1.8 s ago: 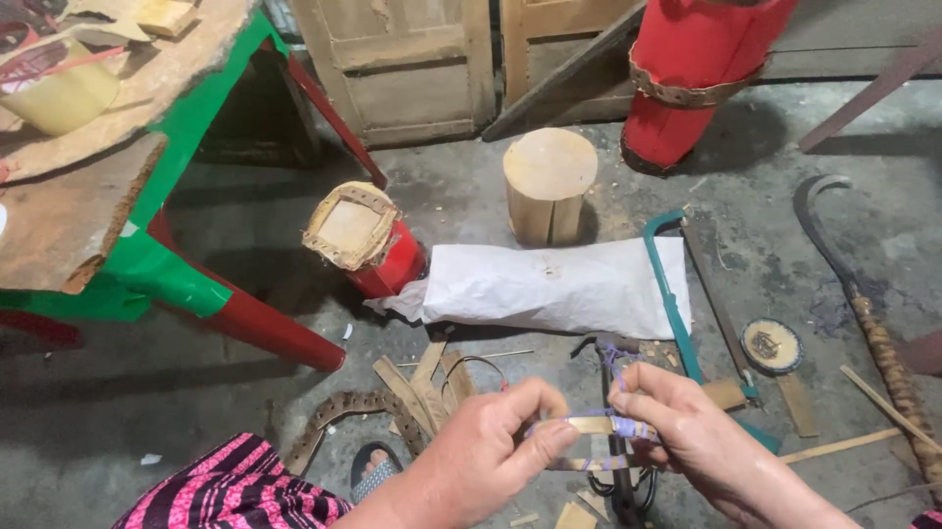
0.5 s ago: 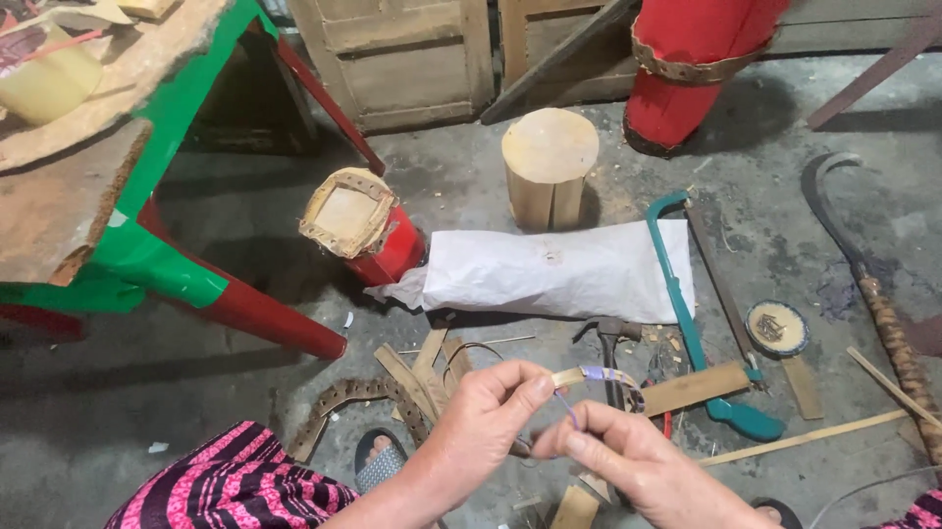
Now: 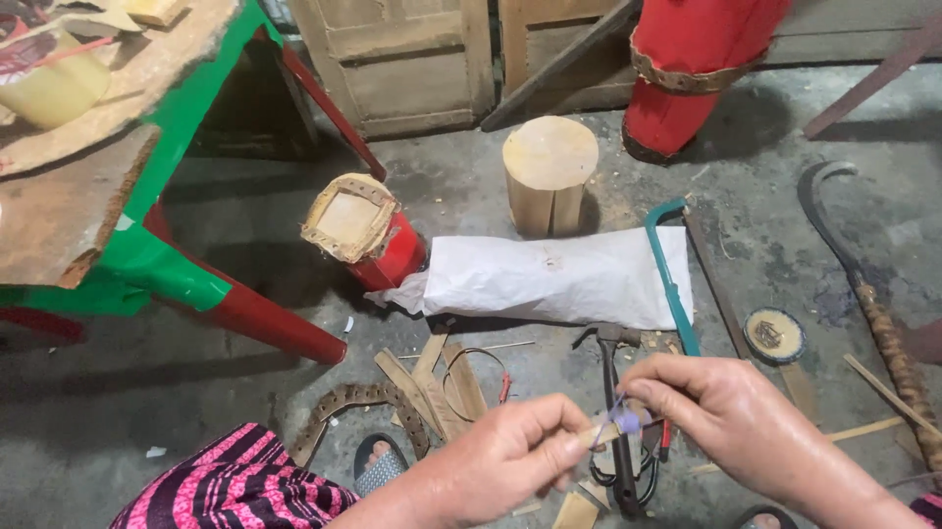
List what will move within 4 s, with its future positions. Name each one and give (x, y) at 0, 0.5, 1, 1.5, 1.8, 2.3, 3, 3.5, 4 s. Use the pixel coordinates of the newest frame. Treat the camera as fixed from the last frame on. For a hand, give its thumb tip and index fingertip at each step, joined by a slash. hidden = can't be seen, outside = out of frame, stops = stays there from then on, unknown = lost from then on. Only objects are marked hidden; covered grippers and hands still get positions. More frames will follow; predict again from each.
bamboo hoop wrapped with purple string: (606, 433) (545, 407) (609, 406) (584, 404) (600, 449) (609, 321) (651, 294) (641, 295) (650, 311)
left hand: (570, 441)/(580, 455) (521, 372)/(513, 396) (553, 394)/(552, 416) (546, 397)/(547, 417) (583, 419)/(606, 433) (559, 309)/(577, 312) (567, 304)/(589, 297) (554, 303)/(579, 305) (564, 308)/(592, 315)
right hand: (640, 394)/(631, 404) (627, 355)/(620, 320) (572, 444)/(572, 388) (637, 429)/(612, 410) (663, 362)/(640, 363) (733, 350)/(728, 310) (706, 425)/(718, 387) (767, 392)/(766, 343) (685, 423)/(667, 385)

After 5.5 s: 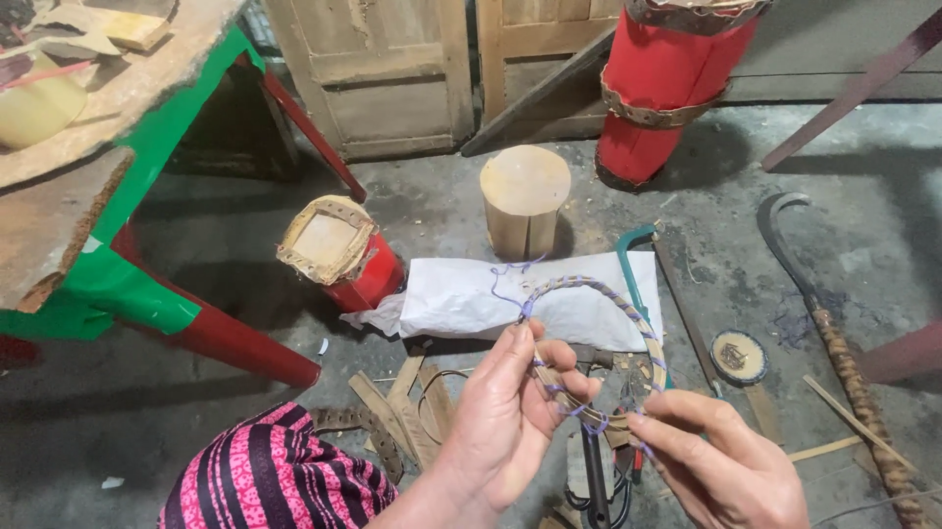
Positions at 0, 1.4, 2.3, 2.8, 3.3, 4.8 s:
bamboo hoop wrapped with purple string: (593, 350) (611, 341) (637, 362) (652, 390) (671, 401) (636, 437)
left hand: (515, 331)/(537, 327) (525, 331)/(544, 331) (555, 353)/(581, 347) (566, 361)/(579, 408) (587, 379)/(563, 415) (629, 425)/(620, 450)
right hand: (646, 454)/(635, 428) (681, 440)/(676, 429) (682, 429)/(677, 416) (726, 399)/(722, 382) (749, 375)/(750, 363) (655, 409)/(641, 392)

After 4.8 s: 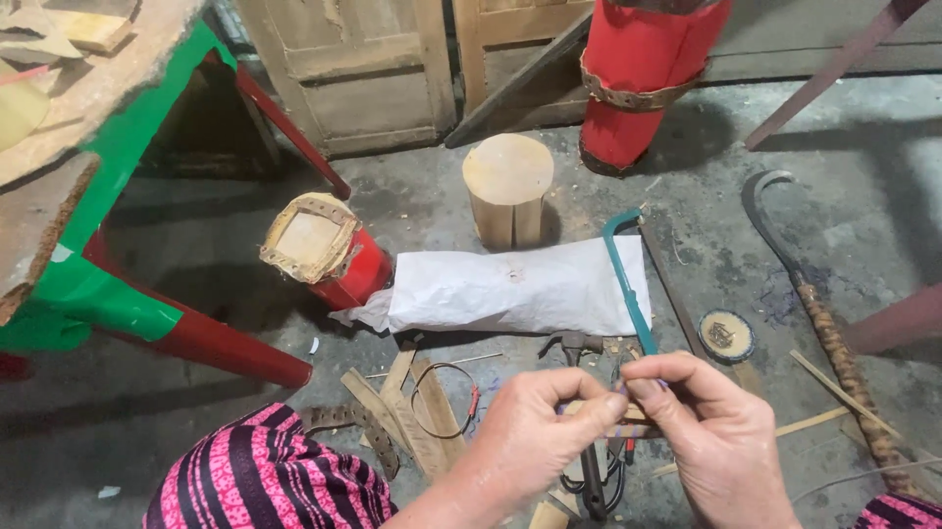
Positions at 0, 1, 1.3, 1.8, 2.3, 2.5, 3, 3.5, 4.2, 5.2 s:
bamboo hoop wrapped with purple string: (624, 419) (620, 478) (609, 486) (593, 473) (574, 460) (572, 453) (568, 455) (567, 455) (566, 460) (560, 463)
left hand: (615, 407)/(607, 433) (601, 492)/(586, 505) (604, 493)/(611, 484) (585, 470)/(590, 475) (563, 459)/(570, 452) (558, 451)/(567, 444) (555, 447)/(559, 452) (554, 444)/(557, 450) (550, 447)/(551, 452) (541, 453)/(546, 459)
right hand: (643, 391)/(629, 375) (624, 432)/(611, 429) (611, 457)/(608, 460) (622, 474)/(610, 455) (598, 451)/(602, 453) (593, 445)/(597, 443) (587, 442)/(592, 441) (582, 445)/(587, 444) (580, 449)/(583, 449) (579, 459)/(583, 455)

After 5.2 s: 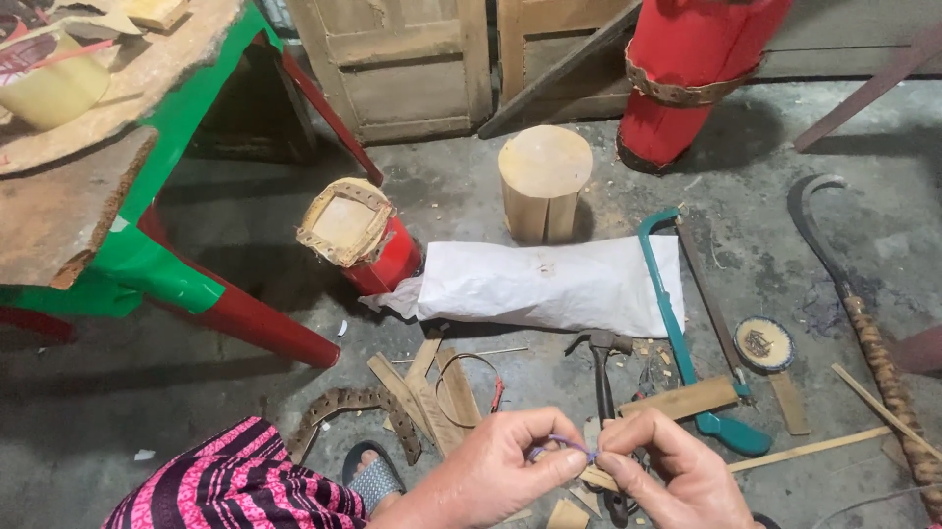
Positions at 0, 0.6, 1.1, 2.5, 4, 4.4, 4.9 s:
bamboo hoop wrapped with purple string: (589, 470) (591, 471) (587, 456) (630, 461) (626, 493) (610, 490) (613, 469)
left hand: (572, 460)/(577, 466) (571, 463)/(582, 452) (566, 448)/(568, 455) (597, 416)/(601, 422) (611, 449)/(617, 465) (611, 468)/(613, 461) (609, 448)/(602, 434)
right hand: (607, 468)/(611, 464) (607, 466)/(605, 463) (612, 460)/(604, 386) (683, 445)/(669, 425) (652, 469)/(633, 461) (638, 485)/(613, 448) (635, 454)/(629, 435)

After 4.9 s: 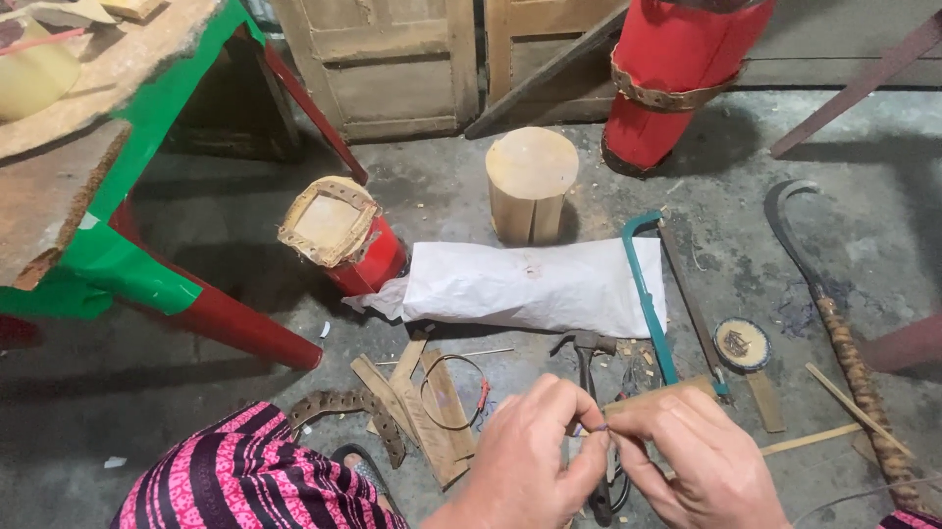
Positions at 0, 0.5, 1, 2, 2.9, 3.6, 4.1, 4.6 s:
left hand: (596, 442)/(590, 429) (598, 436)/(618, 431) (600, 428)/(608, 431) (591, 429)/(596, 426) (588, 418)/(589, 415) (607, 450)/(609, 434) (602, 455)/(610, 434) (608, 460)/(601, 452)
right hand: (622, 447)/(616, 429) (630, 444)/(640, 423) (634, 456)/(619, 433) (648, 432)/(635, 423) (632, 431)/(624, 419) (635, 434)/(617, 430) (628, 449)/(610, 442) (636, 453)/(610, 449)

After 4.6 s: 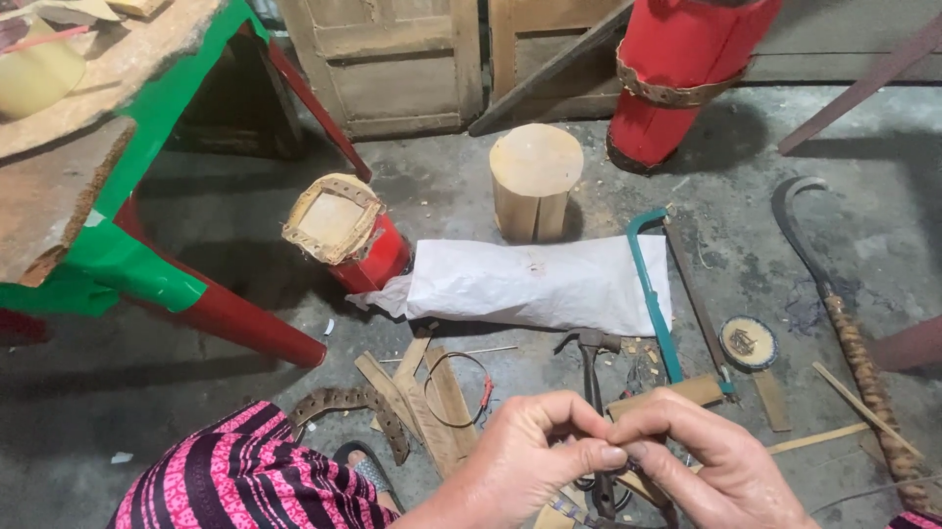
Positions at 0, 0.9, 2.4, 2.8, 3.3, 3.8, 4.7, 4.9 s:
bamboo hoop wrapped with purple string: (611, 480) (607, 480) (607, 468) (608, 470) (608, 474) (608, 464) (596, 452) (598, 445)
left hand: (614, 459)/(607, 451) (602, 439)/(600, 434) (594, 434)/(595, 431) (592, 440)/(592, 437) (593, 436)/(596, 422) (599, 426)/(598, 406) (591, 414)/(600, 396) (586, 410)/(587, 388)
right hand: (642, 453)/(616, 448) (628, 458)/(621, 434) (623, 456)/(615, 418) (625, 460)/(616, 426) (631, 458)/(616, 437) (627, 448)/(621, 425) (621, 456)/(612, 448) (626, 453)/(622, 445)

